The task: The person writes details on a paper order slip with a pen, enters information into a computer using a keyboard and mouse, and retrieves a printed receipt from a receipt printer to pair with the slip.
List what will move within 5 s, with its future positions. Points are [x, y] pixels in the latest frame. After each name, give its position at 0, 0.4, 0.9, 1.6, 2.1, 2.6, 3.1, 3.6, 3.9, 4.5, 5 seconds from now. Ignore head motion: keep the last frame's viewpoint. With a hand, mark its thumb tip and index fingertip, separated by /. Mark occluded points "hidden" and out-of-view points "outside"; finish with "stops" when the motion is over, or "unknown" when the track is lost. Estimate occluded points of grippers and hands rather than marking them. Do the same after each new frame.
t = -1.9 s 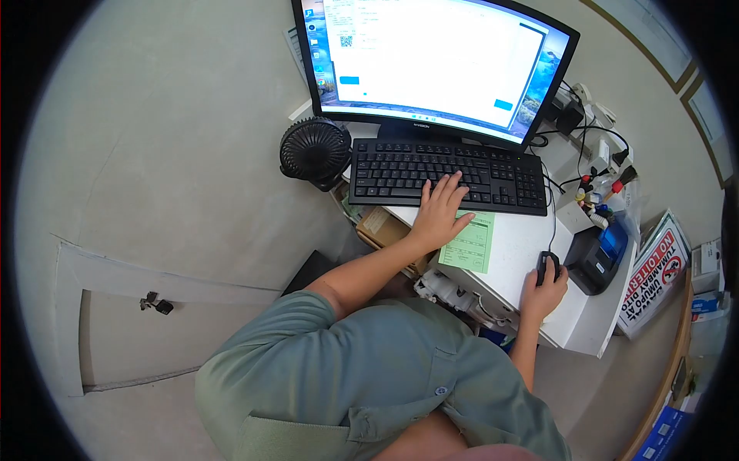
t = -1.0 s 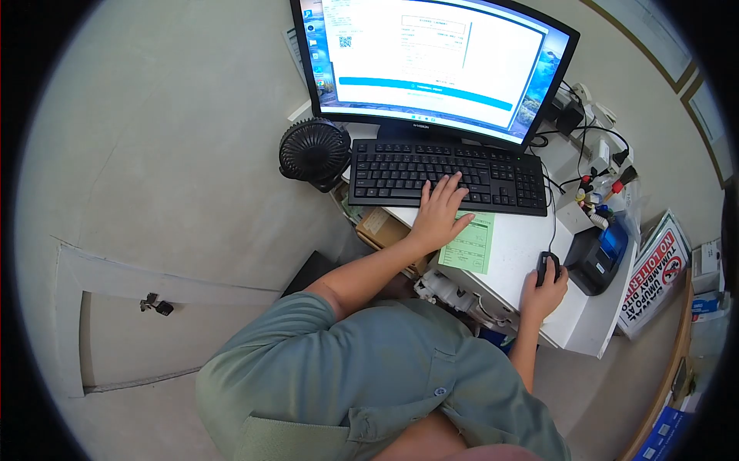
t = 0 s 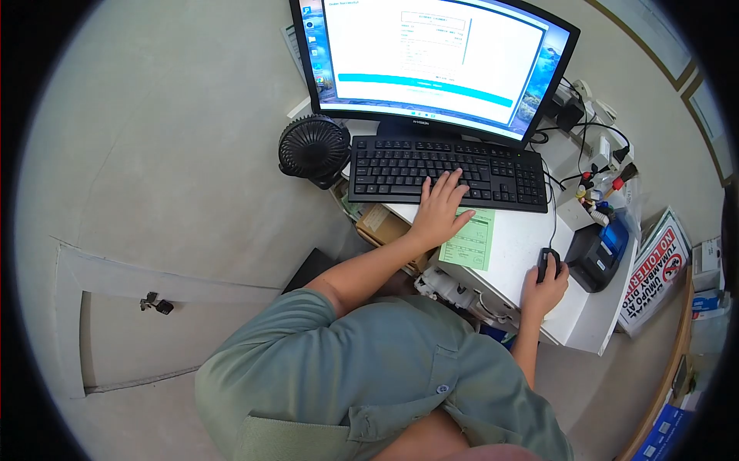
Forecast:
green paper order slip: [468, 240] [468, 240] [468, 240] [468, 240] [468, 240] [468, 240] [468, 240] [468, 240] [468, 240] [462, 249] [461, 281]
white printed receipt: hidden [612, 243] [611, 239] [620, 246] [622, 256] [556, 303] [473, 273] [473, 268] [462, 255] [440, 264] [455, 274]
black wired computer mouse: [548, 264] [553, 266] [553, 283] [553, 283] [553, 283] [553, 283] [548, 264] [546, 261] [548, 263] [547, 272] [547, 272]
right hand: [537, 267]/[552, 252] [556, 263]/[575, 253] [618, 246]/[622, 226] [631, 235]/[632, 232] [632, 255]/[634, 250] [579, 282]/[583, 276] [537, 267]/[549, 252] [537, 266]/[549, 250] [521, 268]/[545, 249] [452, 287]/[452, 277] [471, 262]/[479, 243]

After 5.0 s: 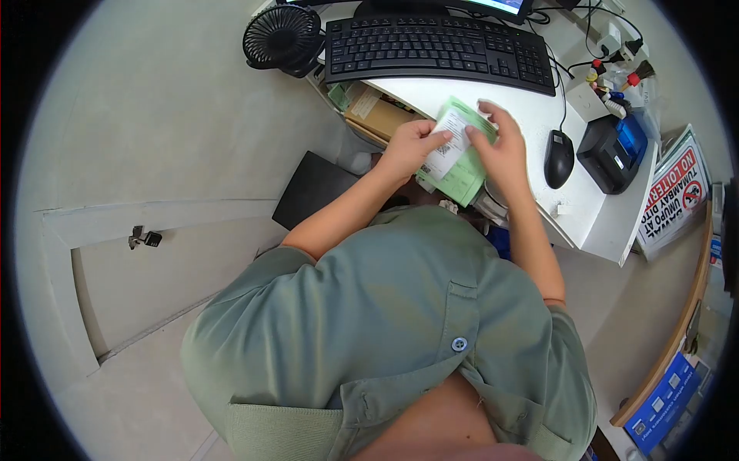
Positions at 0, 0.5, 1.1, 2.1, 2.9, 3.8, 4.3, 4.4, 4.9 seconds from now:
green paper order slip: [458, 156] [461, 144] [478, 152] [480, 148] [483, 164] [513, 178] [527, 208] [535, 201] [547, 210]
white printed receipt: [449, 143] [457, 129] [479, 138] [476, 133] [480, 151] [517, 164] [529, 195] [530, 187] [551, 199]
white printed receipt: hidden hidden hidden hidden hidden hidden [645, 161] [645, 161] [634, 143]
left hand: [444, 128]/[446, 130] [460, 127]/[452, 117] [464, 127]/[463, 128] [454, 126]/[457, 127] [462, 140]/[462, 141] [494, 144]/[493, 123] [542, 174]/[541, 169] [535, 168]/[534, 163] [560, 177]/[559, 170]
right hand: [468, 131]/[475, 110] [468, 121]/[466, 113] [504, 118]/[501, 119] [547, 156]/[563, 138] [543, 150]/[565, 133] [546, 161]/[544, 157] [579, 187]/[577, 179] [611, 174]/[610, 169] [634, 144]/[635, 124]

